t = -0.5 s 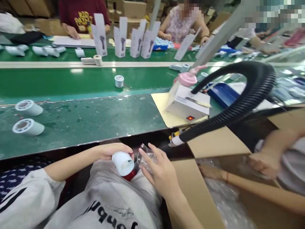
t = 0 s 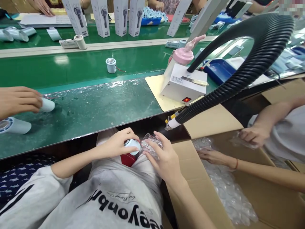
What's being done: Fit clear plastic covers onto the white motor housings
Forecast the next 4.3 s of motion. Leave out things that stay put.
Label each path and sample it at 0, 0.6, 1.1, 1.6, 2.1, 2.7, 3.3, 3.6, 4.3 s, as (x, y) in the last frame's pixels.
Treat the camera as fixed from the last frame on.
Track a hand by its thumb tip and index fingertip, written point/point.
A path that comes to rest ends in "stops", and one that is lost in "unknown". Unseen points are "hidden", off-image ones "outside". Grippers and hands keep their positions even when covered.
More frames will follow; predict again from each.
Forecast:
white motor housing with wires: (133, 147) (135, 144) (139, 150) (139, 152) (137, 155) (137, 156) (137, 156) (137, 151) (137, 154)
clear plastic cover: (151, 146) (149, 150) (152, 150) (153, 157) (152, 156) (149, 158) (146, 159) (145, 153) (150, 161)
left hand: (138, 150)/(140, 144) (141, 156)/(142, 138) (139, 161)/(147, 142) (137, 167)/(148, 142) (132, 169)/(146, 144) (132, 170)/(146, 145) (133, 169)/(146, 147) (136, 164)/(143, 143) (134, 166)/(142, 143)
right hand: (145, 149)/(144, 142) (140, 152)/(143, 153) (151, 146)/(150, 152) (144, 163)/(145, 150) (144, 164)/(145, 148) (148, 150)/(144, 150) (148, 144)/(135, 158) (150, 155)/(141, 146) (138, 169)/(142, 148)

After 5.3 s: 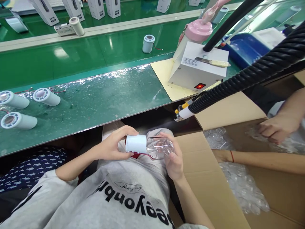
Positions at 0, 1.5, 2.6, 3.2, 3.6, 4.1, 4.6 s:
white motor housing with wires: (136, 144) (138, 146) (137, 149) (136, 151) (137, 148) (138, 146) (139, 151)
clear plastic cover: (160, 148) (159, 147) (168, 156) (154, 149) (152, 144) (151, 153) (151, 159)
left hand: (134, 155)/(140, 137) (137, 157)/(144, 156) (137, 162)/(144, 140) (141, 154)/(144, 149) (141, 156)/(145, 142) (139, 160)/(147, 145) (137, 163)/(150, 147)
right hand: (167, 150)/(158, 134) (170, 144)/(156, 136) (165, 162)/(171, 149) (151, 157)/(144, 147) (152, 153)/(145, 148) (153, 152)/(153, 159) (154, 156)/(156, 165)

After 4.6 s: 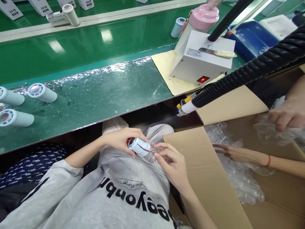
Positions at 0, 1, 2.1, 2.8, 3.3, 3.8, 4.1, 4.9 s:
white motor housing with wires: (140, 147) (146, 149) (113, 38) (117, 41) stops
white motor housing with wires: (42, 93) (42, 93) hidden (31, 95) (115, 121) (135, 134) (138, 136) (141, 142)
clear plastic cover: (152, 155) (158, 155) (116, 45) hidden hidden hidden hidden hidden
clear plastic cover: hidden hidden hidden hidden (159, 143) (149, 137) (151, 138) (158, 146)
left hand: (138, 159)/(151, 143) (138, 161)/(152, 134) (124, 38)/(105, 31) (52, 97)/(37, 102) (116, 112)/(120, 115) (138, 135)/(141, 130) (141, 149)/(145, 130) (139, 157)/(150, 129)
right hand: (156, 152)/(157, 161) (145, 159)/(148, 139) (217, 130)/(220, 128) unknown

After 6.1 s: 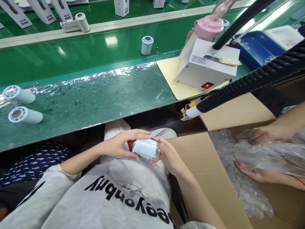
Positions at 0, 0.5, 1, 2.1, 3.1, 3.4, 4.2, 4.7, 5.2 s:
white motor housing with wires: (145, 149) (144, 149) (145, 146) hidden (143, 41) stops
white motor housing with wires: hidden hidden (59, 97) hidden (93, 111) (128, 144) (141, 139) (143, 146) (143, 148)
clear plastic cover: hidden hidden hidden (227, 138) (182, 143) (152, 131) (157, 141) (162, 150) (159, 149)
right hand: (157, 141)/(150, 144) (157, 137)/(145, 152) (149, 159)/(149, 144) (224, 133)/(222, 134) (165, 147)/(161, 132) (149, 135)/(141, 126) (151, 148)/(150, 145) (151, 157)/(151, 141) (155, 152)/(152, 140)

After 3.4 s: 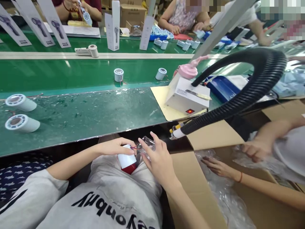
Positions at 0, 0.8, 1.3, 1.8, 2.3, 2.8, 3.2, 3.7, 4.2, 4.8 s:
white motor housing with wires: (126, 157) (137, 154) (139, 160) (139, 161) (139, 162) (139, 161) (147, 153) (178, 145) (177, 144) (181, 145)
clear plastic cover: (146, 148) (150, 157) (154, 166) (151, 165) (148, 167) (147, 166) (152, 160) (168, 150) stops
left hand: (136, 153)/(135, 154) (137, 167)/(143, 146) (135, 177)/(147, 151) (135, 177)/(147, 152) (132, 178)/(147, 152) (134, 176)/(147, 154) (141, 165)/(149, 141) (165, 147)/(171, 135) (161, 147)/(168, 132) (165, 146)/(171, 135)
right hand: (142, 151)/(136, 142) (144, 164)/(143, 161) (143, 172)/(144, 157) (148, 167)/(146, 156) (151, 157)/(144, 160) (151, 152)/(138, 167) (156, 153)/(145, 153) (174, 139)/(160, 142) (171, 137)/(158, 143) (173, 139)/(159, 142)

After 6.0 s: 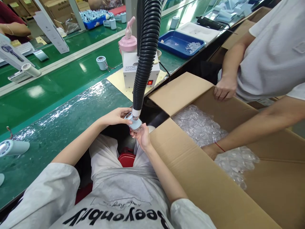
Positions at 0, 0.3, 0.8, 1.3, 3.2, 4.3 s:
white motor housing with wires: (134, 122) (134, 122) (134, 121) (134, 121) (115, 156) (109, 154)
clear plastic cover: hidden hidden hidden hidden (196, 137) (123, 150)
left hand: (133, 125)/(138, 116) (133, 125)/(138, 116) (136, 125)/(138, 116) (134, 126)/(137, 117) (116, 141)/(122, 151) (115, 161)/(114, 147)
right hand: (142, 118)/(133, 125) (143, 118)/(133, 125) (144, 118)/(133, 123) (143, 117)/(133, 124) (199, 125)/(199, 123) (117, 158)/(117, 158)

